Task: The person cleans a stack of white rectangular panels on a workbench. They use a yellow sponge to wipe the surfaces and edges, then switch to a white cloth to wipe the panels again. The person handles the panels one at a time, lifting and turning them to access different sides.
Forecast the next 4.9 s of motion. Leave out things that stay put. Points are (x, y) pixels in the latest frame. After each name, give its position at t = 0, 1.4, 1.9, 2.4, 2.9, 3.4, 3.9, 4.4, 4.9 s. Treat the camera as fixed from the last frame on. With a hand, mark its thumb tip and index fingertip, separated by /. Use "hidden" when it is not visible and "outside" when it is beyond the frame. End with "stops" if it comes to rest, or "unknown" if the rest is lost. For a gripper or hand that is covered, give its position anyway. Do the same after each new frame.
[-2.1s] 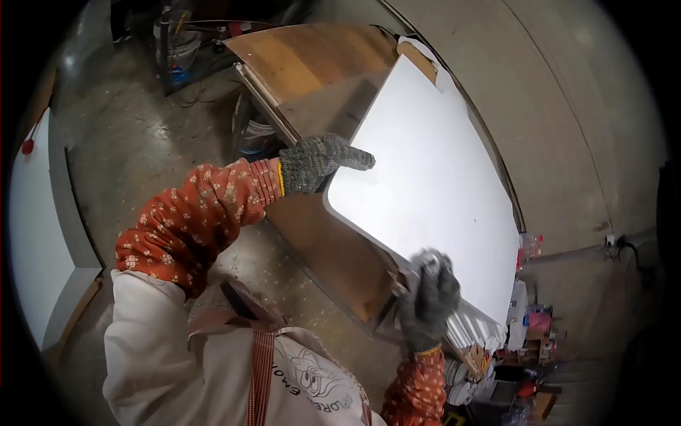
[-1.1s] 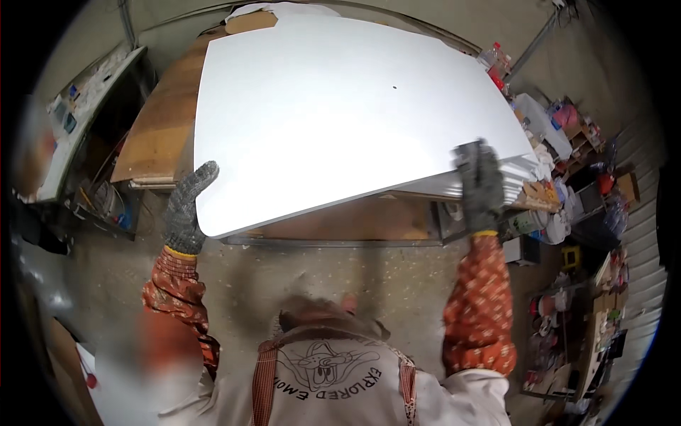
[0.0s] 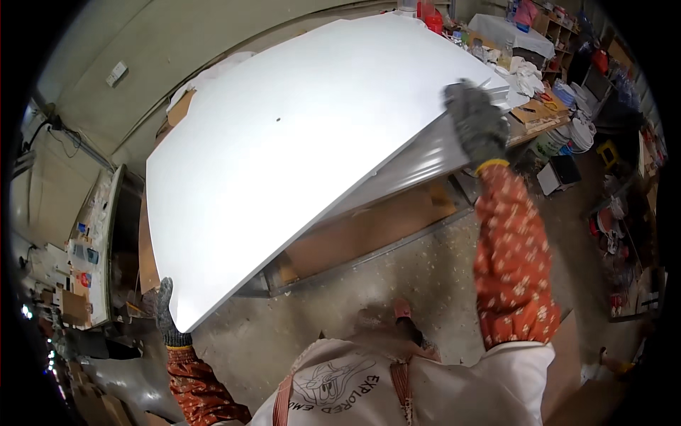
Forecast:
large white panel with a rounded corner: (298, 144) (307, 127) (297, 132) (304, 127) (305, 128) (309, 126) (311, 122) (316, 115) (302, 123)
gray sanding block: (455, 101) (408, 144) (455, 149) (481, 129) (498, 98) (364, 206) (327, 176) (346, 161) (394, 128)
left hand: (163, 286)/(170, 273) (228, 261)/(227, 225) (237, 246)/(240, 204) (260, 222)/(269, 192) (260, 232)/(260, 195) (247, 235)/(264, 192) (259, 232)/(265, 191) (252, 237)/(262, 193) (242, 241)/(257, 202)
right hand: (451, 102)/(454, 89) (433, 139)/(433, 120) (449, 162)/(449, 139) (454, 156)/(453, 126) (490, 112)/(491, 90) (354, 219)/(348, 182) (325, 211)/(322, 174) (358, 173)/(360, 139) (404, 141)/(401, 112)

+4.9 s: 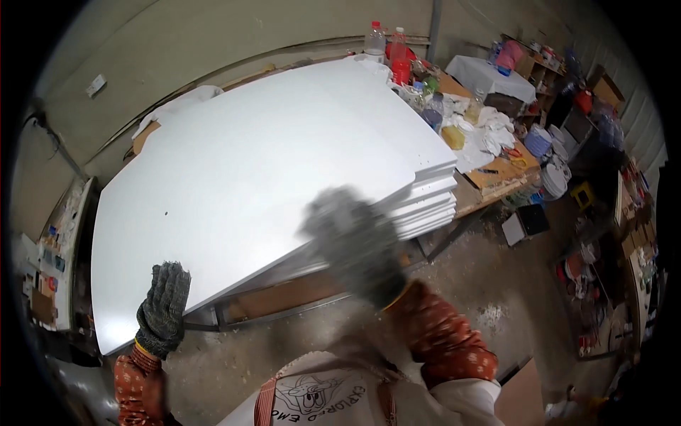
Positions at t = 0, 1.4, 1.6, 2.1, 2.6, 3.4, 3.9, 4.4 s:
large white panel with a rounded corner: (245, 181) (251, 195) (245, 199) (238, 214) (274, 170) (273, 179) (218, 255) (218, 255)
gray sanding block: (317, 218) (390, 198) (348, 145) (297, 85) (509, 125) hidden hidden hidden
yellow sponge: (453, 137) (453, 137) (453, 137) (453, 137) (453, 137) (457, 137) (477, 161) outside
left hand: (171, 306)/(182, 276) (178, 311)/(182, 276) (177, 311)/(181, 276) (185, 321)/(169, 286) (254, 273)/(262, 220) (244, 299)/(239, 263) (216, 386)/(211, 383) outside
right hand: (328, 232)/(327, 200) (392, 215)/(385, 183) (356, 160)/(346, 133) (296, 87)/(295, 83) (503, 132)/(510, 112) (454, 148)/(464, 134) (413, 169)/(423, 141) outside

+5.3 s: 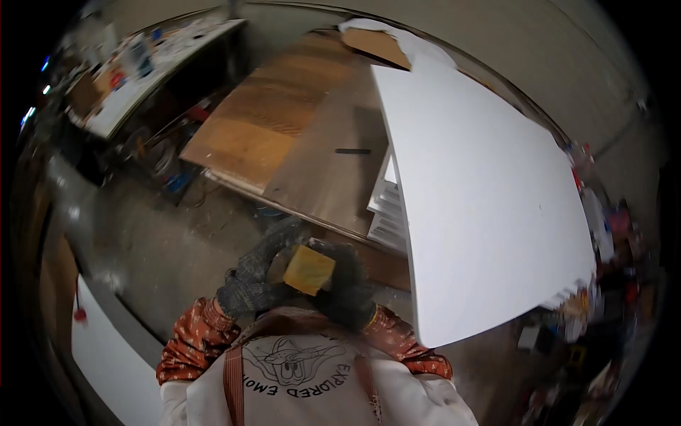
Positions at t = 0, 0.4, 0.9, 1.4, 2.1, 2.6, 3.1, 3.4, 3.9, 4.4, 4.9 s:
large white panel with a rounded corner: (484, 197) (484, 197) (484, 197) (473, 197) (457, 202) (458, 200) (473, 200) (518, 200) stops
yellow sponge: (309, 271) (393, 308) (387, 336) (383, 288) (378, 299) (371, 282) (409, 325) (429, 309) (427, 129) (415, 109) (464, 320)
left hand: (302, 296)/(297, 232) (297, 206)/(316, 184) (317, 139)/(330, 142) (373, 82)/(386, 77) (373, 78)/(383, 74) (375, 76)/(386, 71) (372, 87)/(384, 82) (359, 83)/(374, 79) (358, 94)/(366, 89) (354, 99)/(365, 97) (366, 98)/(377, 93)
right hand: (301, 283)/(318, 242) (357, 301)/(383, 290) (373, 316)/(387, 315) (371, 269)/(410, 271) (364, 272)/(400, 279) (360, 272)/(397, 275) (404, 323)/(424, 340) (428, 300)/(442, 305) (420, 134)/(445, 119) (423, 123)/(441, 109) (450, 303)/(481, 317)

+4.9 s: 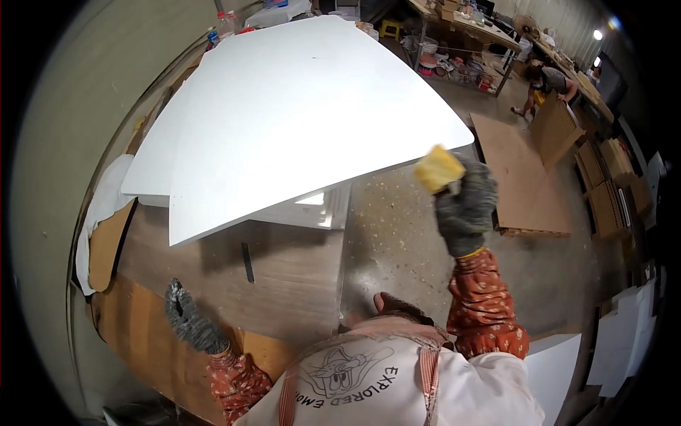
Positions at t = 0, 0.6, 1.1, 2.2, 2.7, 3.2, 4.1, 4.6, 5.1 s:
yellow sponge: (439, 169) (485, 177) (519, 178) (354, 40) (311, 45) stops
off-white wiping cloth: hidden hidden hidden (307, 15) (307, 15) (307, 15) (287, 25) outside outside
left hand: (184, 298)/(175, 285) (182, 299)/(174, 286) (355, 231)/(348, 217) (358, 143)/(327, 154) (362, 119)/(358, 126) (365, 111)/(356, 120) (423, 222)/(421, 224) (372, 110)/(365, 114) (334, 12)/(320, 18)
right hand: (422, 184)/(439, 154) (476, 183)/(489, 162) (505, 185)/(521, 173) (359, 52)/(355, 35) (305, 48)/(294, 39) (313, 26)/(313, 25) (295, 30)/(294, 28) outside (334, 2)/(323, 1)

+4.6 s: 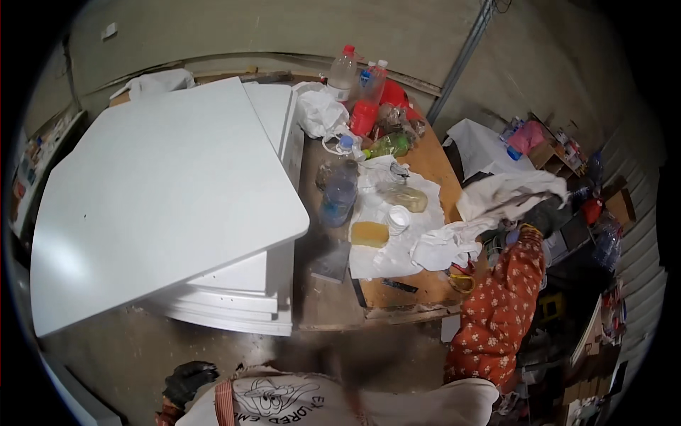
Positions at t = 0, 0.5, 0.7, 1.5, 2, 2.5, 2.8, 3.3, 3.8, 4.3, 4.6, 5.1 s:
large white panel with a rounded corner: (165, 197) (165, 197) (165, 197) (165, 197) (165, 197) (165, 197) (165, 197) (165, 197) (121, 192) (136, 217) (139, 215) (144, 220)
off-white wiping cloth: (509, 196) (483, 269) (397, 288) (286, 424) (332, 378) outside outside outside hidden hidden hidden hidden
small clear bottle of yellowish liquid: (403, 196) (403, 196) (403, 196) (374, 173) (432, 183) (318, 216) (322, 223) (211, 422) hidden hidden hidden hidden
left hand: (207, 376)/(208, 367) (418, 288)/(396, 258) (375, 300)/(363, 282) outside (312, 393)/(287, 376) outside outside outside/(124, 400) (67, 336)/(58, 322) unknown
right hand: (543, 181)/(552, 182) (468, 272)/(465, 241) (452, 302)/(430, 280) (384, 187)/(376, 168) (442, 170)/(446, 133) (308, 200)/(309, 168) (319, 191)/(331, 161) (163, 417)/(132, 381) (87, 328)/(71, 300) (87, 316)/(79, 307) (72, 330)/(63, 316) (69, 331)/(61, 309)

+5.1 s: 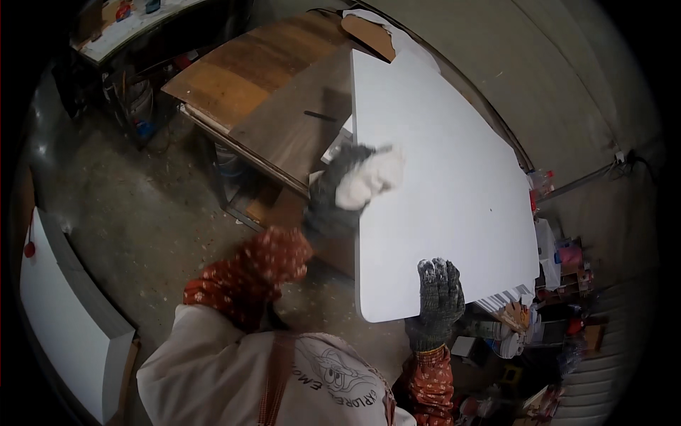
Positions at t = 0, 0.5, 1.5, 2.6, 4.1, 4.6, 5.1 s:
large white panel with a rounded corner: (442, 197) (441, 185) (426, 206) (431, 176) (393, 172) (420, 177) (404, 168)
off-white wiping cloth: (369, 178) (360, 297) (370, 89) (335, 130) (518, 267) (521, 271) (503, 321)
left hand: (387, 191)/(385, 173) (374, 283)/(380, 289) (378, 91)/(389, 89) (336, 134)/(343, 124) (252, 251)/(237, 229) (458, 280)/(454, 253) (400, 199)/(399, 180)
right hand: (410, 290)/(425, 265) (415, 293)/(419, 260) (417, 306)/(425, 296) (399, 269)/(408, 245) (529, 261)/(537, 254) (526, 268)/(532, 258) (504, 321)/(515, 309)

